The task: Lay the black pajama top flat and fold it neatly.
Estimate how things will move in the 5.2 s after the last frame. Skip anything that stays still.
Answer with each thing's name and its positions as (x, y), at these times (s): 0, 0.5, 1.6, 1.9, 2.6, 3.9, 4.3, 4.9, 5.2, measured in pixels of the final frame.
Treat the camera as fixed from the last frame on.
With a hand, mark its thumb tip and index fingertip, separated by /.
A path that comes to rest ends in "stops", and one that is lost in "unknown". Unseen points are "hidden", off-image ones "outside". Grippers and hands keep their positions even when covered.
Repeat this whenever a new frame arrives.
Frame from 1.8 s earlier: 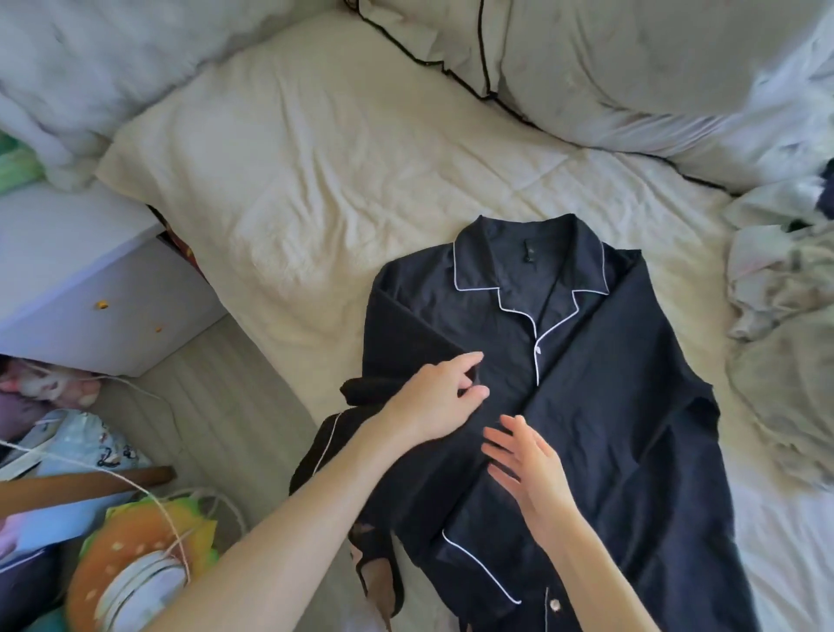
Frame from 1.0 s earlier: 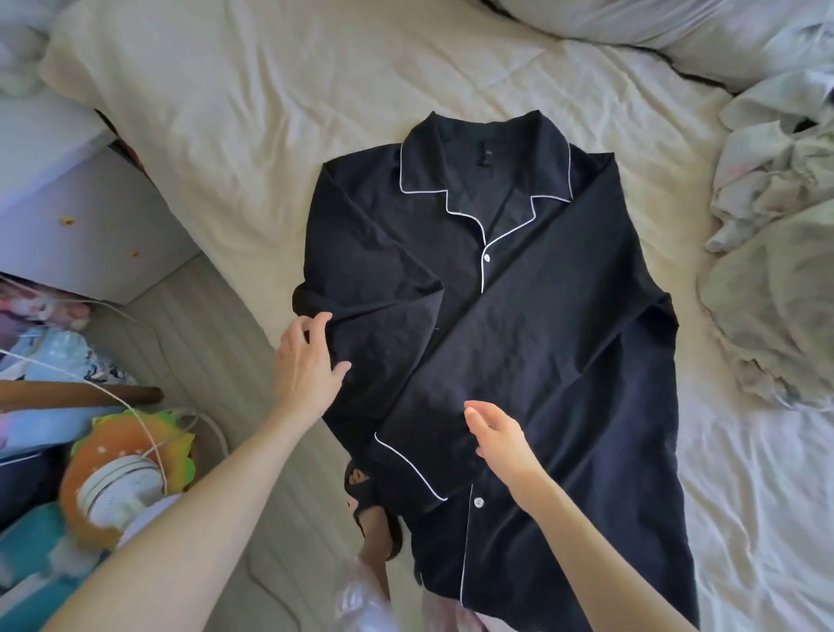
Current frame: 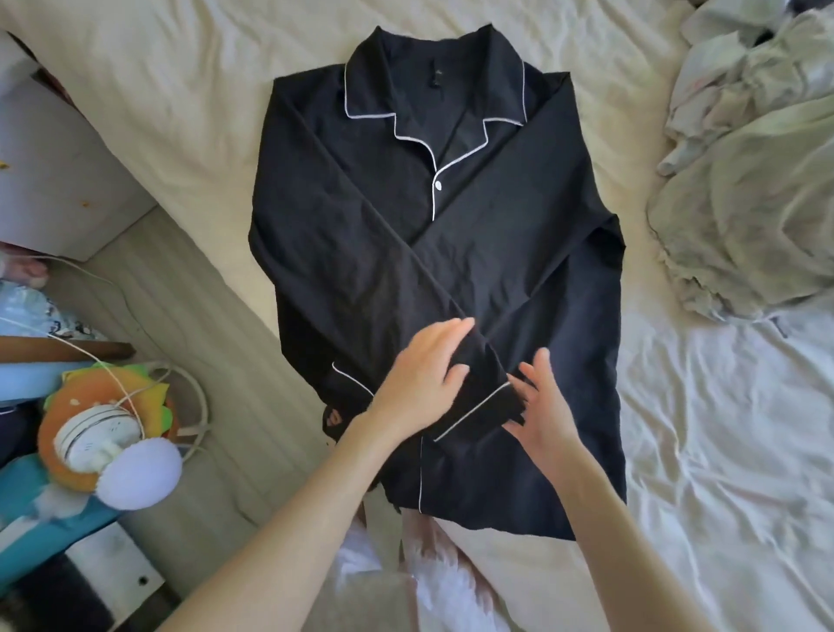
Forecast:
black pajama top with white piping: (440, 280) (449, 276) (448, 286) (412, 256) (411, 257) (443, 320) (444, 323) (468, 418) (475, 418)
left hand: (464, 361)/(467, 314) (468, 448)/(481, 396) (268, 271)/(272, 267) (274, 245)/(284, 260) (261, 247)/(264, 252) (288, 489)/(287, 490) (274, 527)/(275, 519) outside/(255, 629) (222, 521)/(236, 519)
right hand: (533, 350)/(503, 363) (569, 382)/(574, 380) (382, 202)/(393, 192) (299, 90)/(328, 88) (366, 171)/(383, 139) (593, 484)/(622, 467) (625, 508)/(625, 513) (716, 621)/(710, 614) (761, 516)/(741, 516)

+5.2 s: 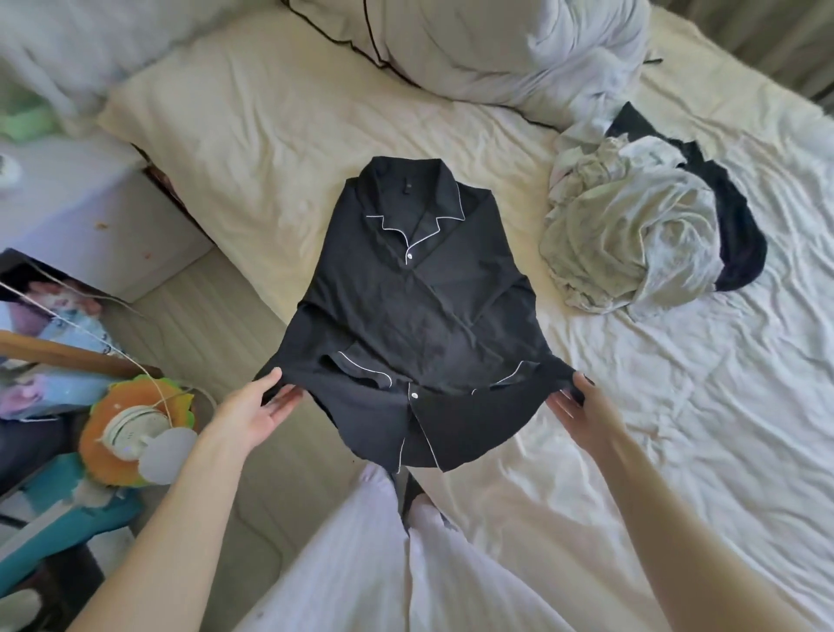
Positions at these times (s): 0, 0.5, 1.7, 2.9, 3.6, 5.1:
black pajama top with white piping: (414, 319) (411, 226) (411, 240) (407, 225) (410, 235) (408, 233)
left hand: (283, 371)/(289, 374) (287, 152)/(292, 145) (372, 179)/(366, 177) (325, 263)/(308, 251) (297, 285)/(291, 287) (343, 269)/(337, 258)
right hand: (570, 375)/(560, 376) (547, 164)/(540, 164) (445, 184)/(448, 181) (497, 246)/(513, 240) (534, 274)/(536, 283) (420, 273)/(424, 255)

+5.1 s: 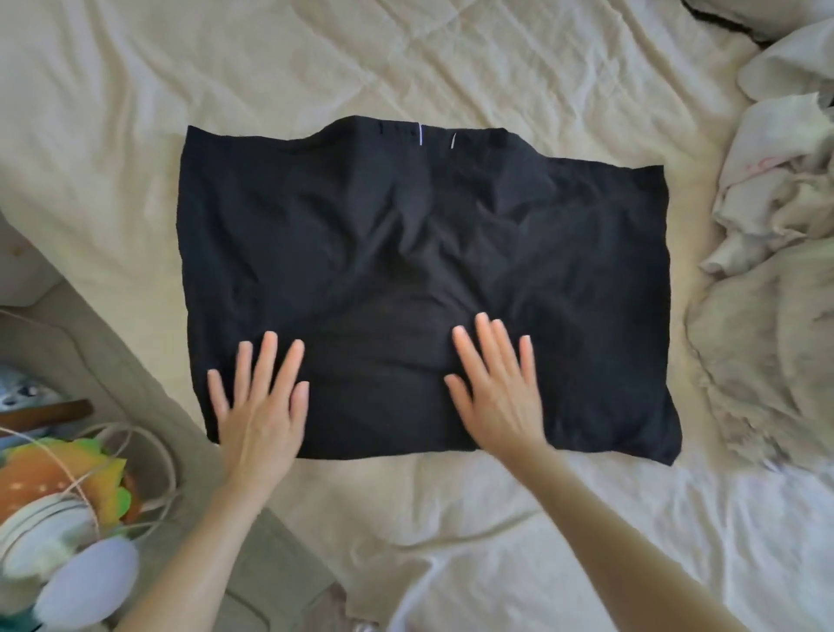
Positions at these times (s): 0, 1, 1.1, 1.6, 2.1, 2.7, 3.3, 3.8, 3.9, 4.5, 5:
black pajama top with white piping: (430, 293) (575, 352) (586, 334) (589, 320) (579, 314) (592, 553) (565, 447) (538, 411) (547, 416) (543, 418) (602, 514)
left hand: (301, 384)/(291, 347) (631, 382)/(606, 356) (703, 431)/(701, 387) (434, 456)/(486, 410) (444, 447)/(488, 401) outside (516, 409)/(511, 348) (516, 406)/(517, 356) (519, 405)/(523, 357) (453, 394)/(441, 377) (491, 476)/(480, 449)
right hand: (452, 380)/(460, 336) (701, 416)/(637, 393) (781, 407)/(682, 386) (684, 420)/(680, 425) (644, 425)/(640, 404) outside (635, 438)/(653, 387) (561, 417)/(574, 370) (586, 420)/(594, 379) (641, 403)/(637, 402) (735, 498)/(731, 488)

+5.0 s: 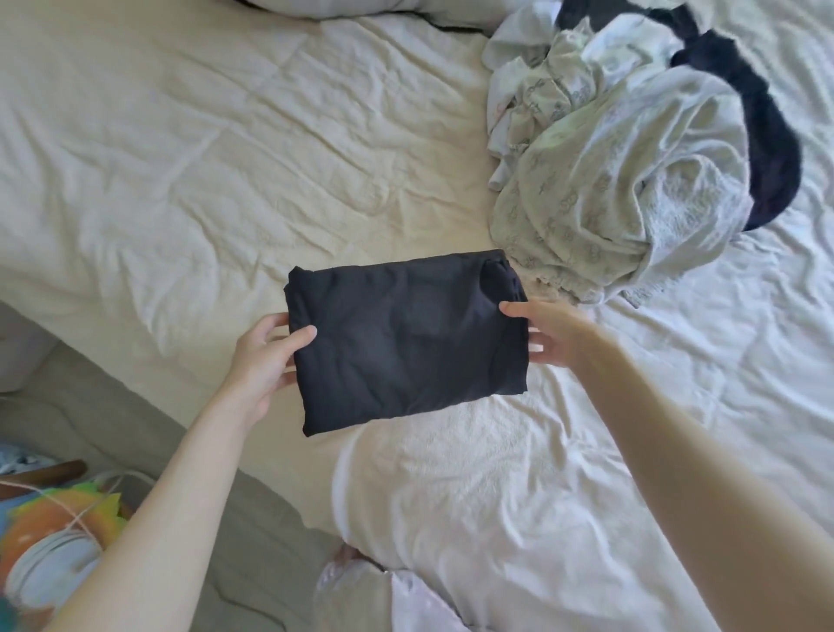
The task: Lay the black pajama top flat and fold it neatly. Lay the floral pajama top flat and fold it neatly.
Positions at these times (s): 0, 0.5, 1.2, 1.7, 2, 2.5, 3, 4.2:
black pajama top with white piping: (407, 341) (521, 623) outside outside outside outside outside outside
left hand: (314, 325)/(305, 312) (384, 570)/(379, 538) outside outside outside outside outside (506, 568)/(506, 467)
right hand: (495, 310)/(498, 308) (674, 621)/(668, 601) outside outside outside outside outside (739, 514)/(780, 431)

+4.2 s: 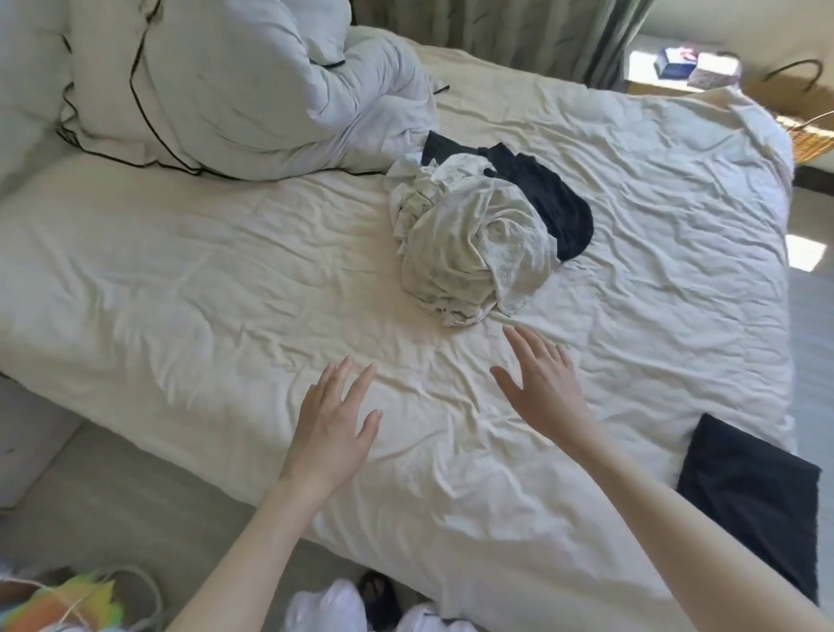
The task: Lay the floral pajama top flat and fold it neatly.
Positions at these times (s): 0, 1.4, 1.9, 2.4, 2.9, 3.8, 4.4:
pale floral pajama top: (476, 248) (357, 377) (248, 315) (181, 338) (183, 327) (136, 317) (150, 305)
left hand: (376, 403)/(370, 355) (321, 287)/(309, 291) (19, 143)/(11, 161) outside outside outside outside
right hand: (493, 365)/(507, 324) (369, 242)/(367, 232) (208, 96)/(217, 120) outside outside (107, 159)/(96, 109) outside

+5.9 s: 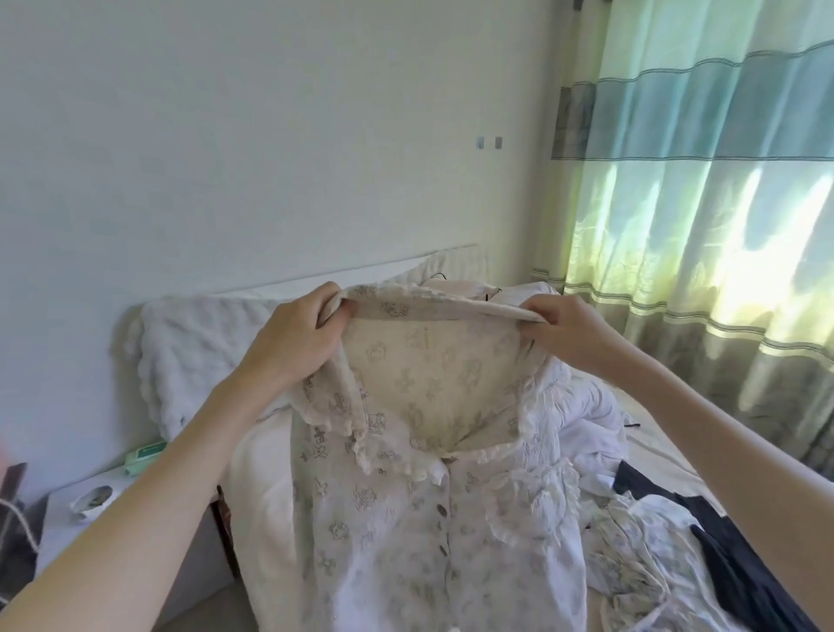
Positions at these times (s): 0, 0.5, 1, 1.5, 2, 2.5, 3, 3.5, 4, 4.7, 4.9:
pale floral pajama top: (440, 502) (458, 548) outside outside outside (439, 593) (433, 620) (425, 625) (409, 591) (410, 579) (409, 598)
left hand: (343, 302)/(331, 324) (333, 361)/(332, 384) (319, 525)/(323, 537) outside (375, 460)/(381, 474) (413, 471)/(395, 450) (346, 562)/(347, 564) (310, 549)/(311, 556) (319, 506)/(315, 509) (339, 504)/(338, 497) (324, 560)/(321, 558)
right hand: (520, 322)/(513, 329) (520, 376)/(517, 411) (511, 502)/(530, 507) outside (546, 486)/(583, 513) (478, 476)/(487, 471) (424, 568)/(428, 547) (401, 609)/(411, 580) (403, 550)/(414, 558) (403, 500)/(408, 486) (400, 558)/(410, 539)

